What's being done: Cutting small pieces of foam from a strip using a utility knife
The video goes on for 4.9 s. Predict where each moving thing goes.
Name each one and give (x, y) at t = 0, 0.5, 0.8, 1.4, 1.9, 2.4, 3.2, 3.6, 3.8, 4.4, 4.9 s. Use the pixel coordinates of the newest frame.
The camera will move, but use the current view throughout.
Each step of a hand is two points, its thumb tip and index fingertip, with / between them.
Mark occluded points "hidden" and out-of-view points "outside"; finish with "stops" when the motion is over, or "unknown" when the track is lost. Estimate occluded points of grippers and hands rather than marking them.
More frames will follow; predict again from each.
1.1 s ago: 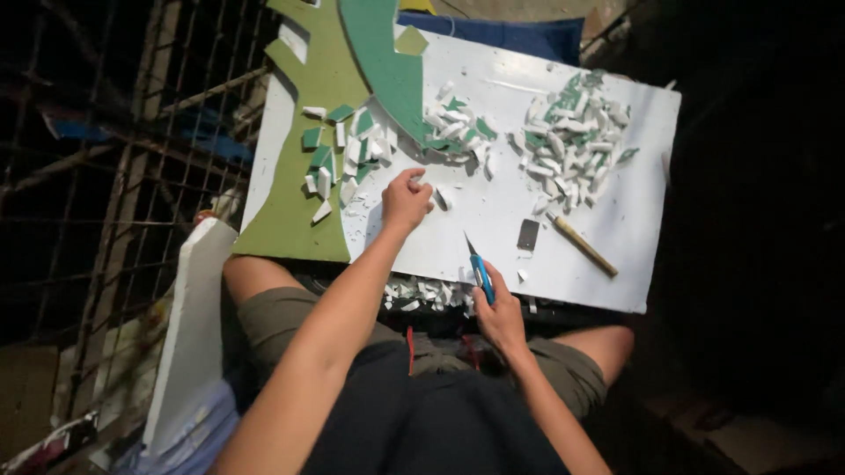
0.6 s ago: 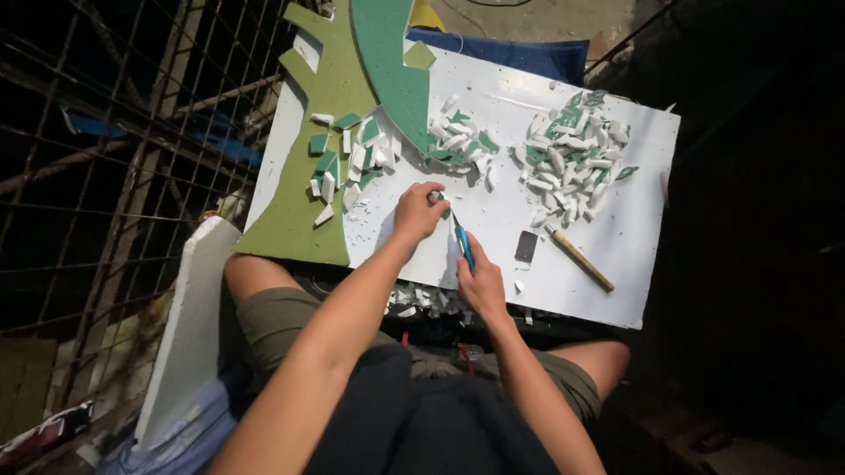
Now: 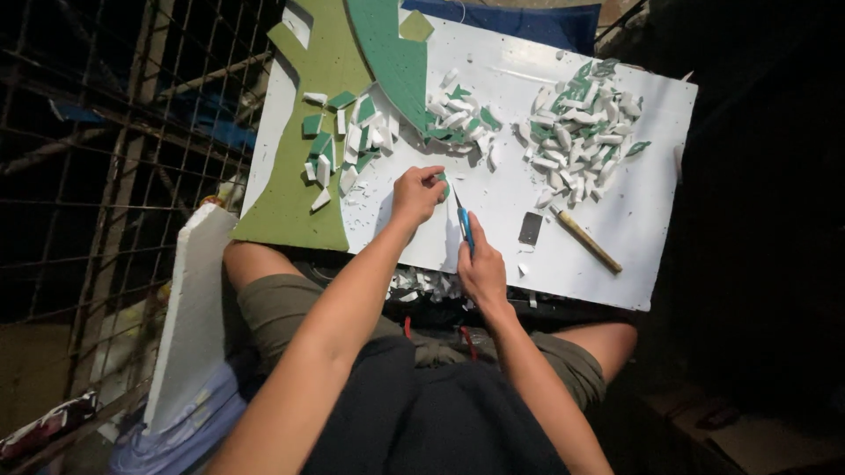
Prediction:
blue utility knife: (465, 222) (462, 220) (462, 219) (461, 217) (464, 220) (460, 220) (459, 244) (460, 223) (457, 218) (452, 227) (467, 229)
right hand: (465, 246)/(469, 212) (462, 243)/(464, 209) (462, 244)/(464, 209) (463, 242)/(463, 209) (464, 244)/(468, 210) (461, 242)/(463, 209) (457, 265)/(458, 233) (455, 246)/(464, 212) (454, 239)/(462, 206) (450, 249)/(456, 219) (461, 252)/(470, 217)

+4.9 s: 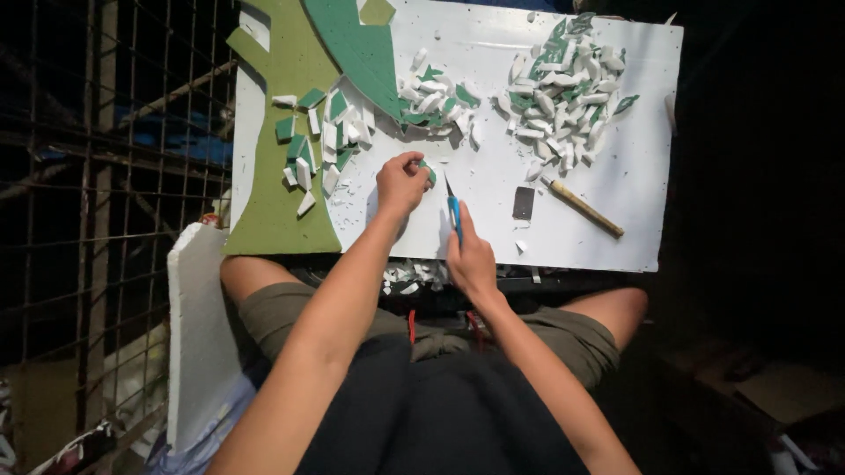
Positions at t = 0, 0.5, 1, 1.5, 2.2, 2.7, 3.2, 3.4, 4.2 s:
blue utility knife: (454, 212) (443, 209) (466, 261) (471, 243) (460, 204) (445, 213) (438, 212) (437, 211) (478, 240)
left hand: (424, 173)/(422, 159) (424, 173)/(422, 160) (423, 172)/(422, 157) (438, 181)/(419, 177) (415, 191)/(414, 166) (418, 184)/(423, 179) (418, 184)/(421, 181) (418, 184)/(421, 181) (402, 182)/(406, 166)
right hand: (451, 237)/(456, 200) (441, 230)/(447, 196) (465, 285)/(464, 251) (466, 262)/(470, 240) (460, 220)/(462, 199) (447, 237)/(449, 207) (439, 233)/(441, 204) (439, 235)/(442, 205) (469, 260)/(478, 240)

